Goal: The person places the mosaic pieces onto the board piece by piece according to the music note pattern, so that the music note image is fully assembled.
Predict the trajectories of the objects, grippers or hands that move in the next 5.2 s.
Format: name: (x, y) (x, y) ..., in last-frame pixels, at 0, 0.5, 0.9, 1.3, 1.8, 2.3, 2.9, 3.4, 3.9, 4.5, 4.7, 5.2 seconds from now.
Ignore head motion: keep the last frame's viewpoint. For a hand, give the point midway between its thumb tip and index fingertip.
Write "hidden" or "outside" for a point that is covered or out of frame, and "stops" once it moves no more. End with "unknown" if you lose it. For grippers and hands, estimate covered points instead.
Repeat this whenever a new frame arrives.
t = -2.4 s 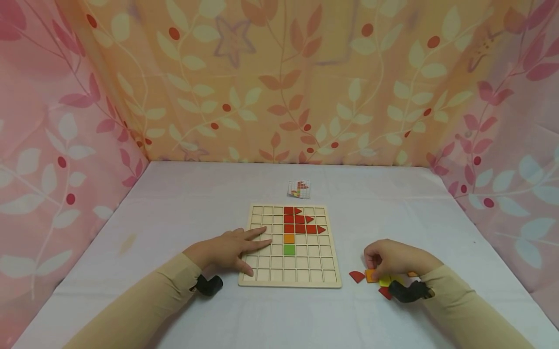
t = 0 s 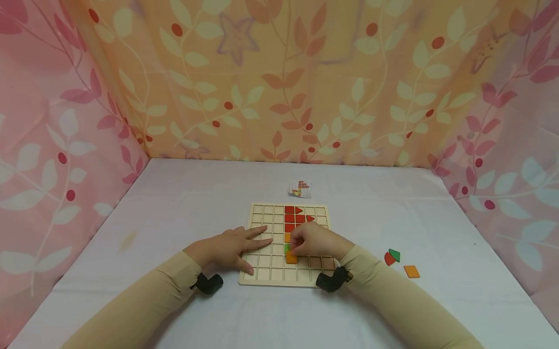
red quarter-circle tile: (357, 276) (357, 276) (357, 276) (357, 276) (357, 276) (357, 276) (355, 274) (337, 258) (303, 264) (289, 272) stops
right hand: (291, 255) (291, 260) (294, 258) (314, 252) (344, 260) (355, 276) (355, 278) (337, 259) (303, 262) (291, 270) (291, 272) (290, 274)

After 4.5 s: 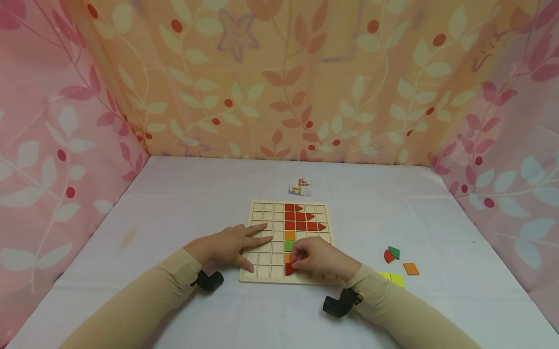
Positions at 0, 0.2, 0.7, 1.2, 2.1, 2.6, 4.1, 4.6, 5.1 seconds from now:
red quarter-circle tile: (389, 256) (389, 256) (389, 256) (389, 256) (389, 256) (389, 256) (329, 242) (285, 242) (267, 246)
right hand: (291, 267) (291, 270) (290, 272) (292, 269) (364, 245) (386, 254) (330, 242) (286, 240) (267, 244)

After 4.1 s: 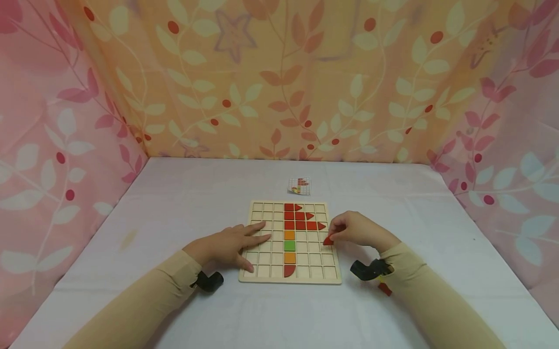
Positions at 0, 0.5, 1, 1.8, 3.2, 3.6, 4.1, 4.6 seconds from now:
red quarter-circle tile: (328, 241) (284, 242) (266, 246) stops
right hand: (330, 241) (285, 240) (266, 243) (268, 243) (288, 237) (325, 237) (366, 254) (386, 280)

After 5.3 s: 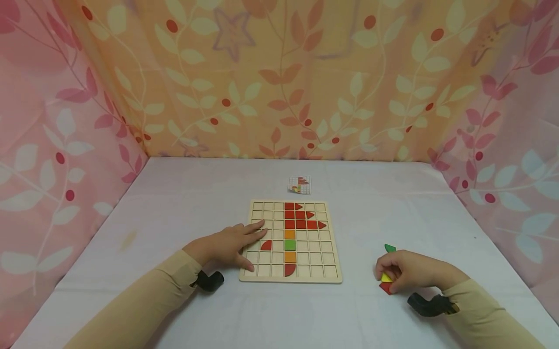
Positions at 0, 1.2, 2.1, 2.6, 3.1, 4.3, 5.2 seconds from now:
red quarter-circle tile: (386, 287) (370, 277) (339, 239) (306, 233) (281, 239) (277, 245) (277, 245)
yellow square tile: (386, 278) (374, 269) (374, 263) stops
right hand: (386, 289) (370, 280) (336, 241) (304, 233) (280, 239) (277, 245) (341, 230)

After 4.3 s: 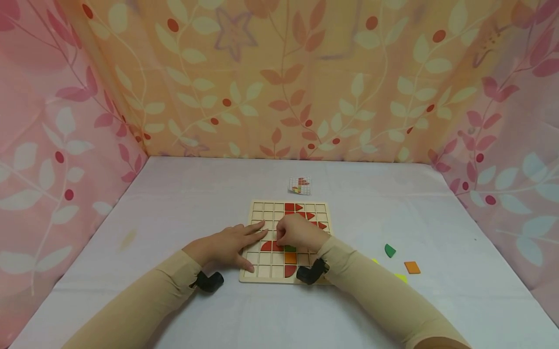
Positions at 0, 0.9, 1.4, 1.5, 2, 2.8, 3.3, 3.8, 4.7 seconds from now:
yellow square tile: (375, 261) (375, 261) (375, 261) (375, 261) (375, 266) (356, 251) (312, 243) (279, 252) (277, 259)
right hand: (277, 245) (341, 231) (376, 248) (379, 254) (376, 269) (357, 251) (310, 243) (280, 252) (277, 258)

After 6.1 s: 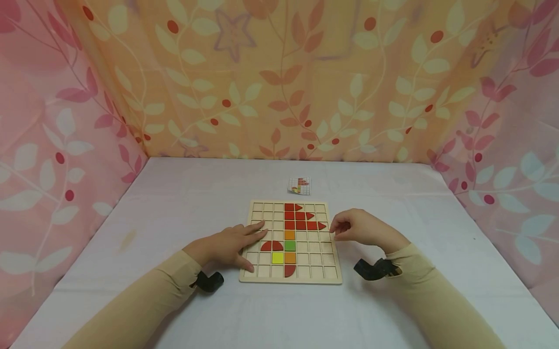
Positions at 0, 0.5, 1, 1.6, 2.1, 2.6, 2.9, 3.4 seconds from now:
orange square tile: (412, 266) (412, 266) (412, 266) (411, 266) (412, 267) (403, 262) (389, 250) (355, 236)
right hand: (333, 238) (379, 242) (404, 254) (409, 269) (411, 270) (400, 260) (388, 249) (354, 237)

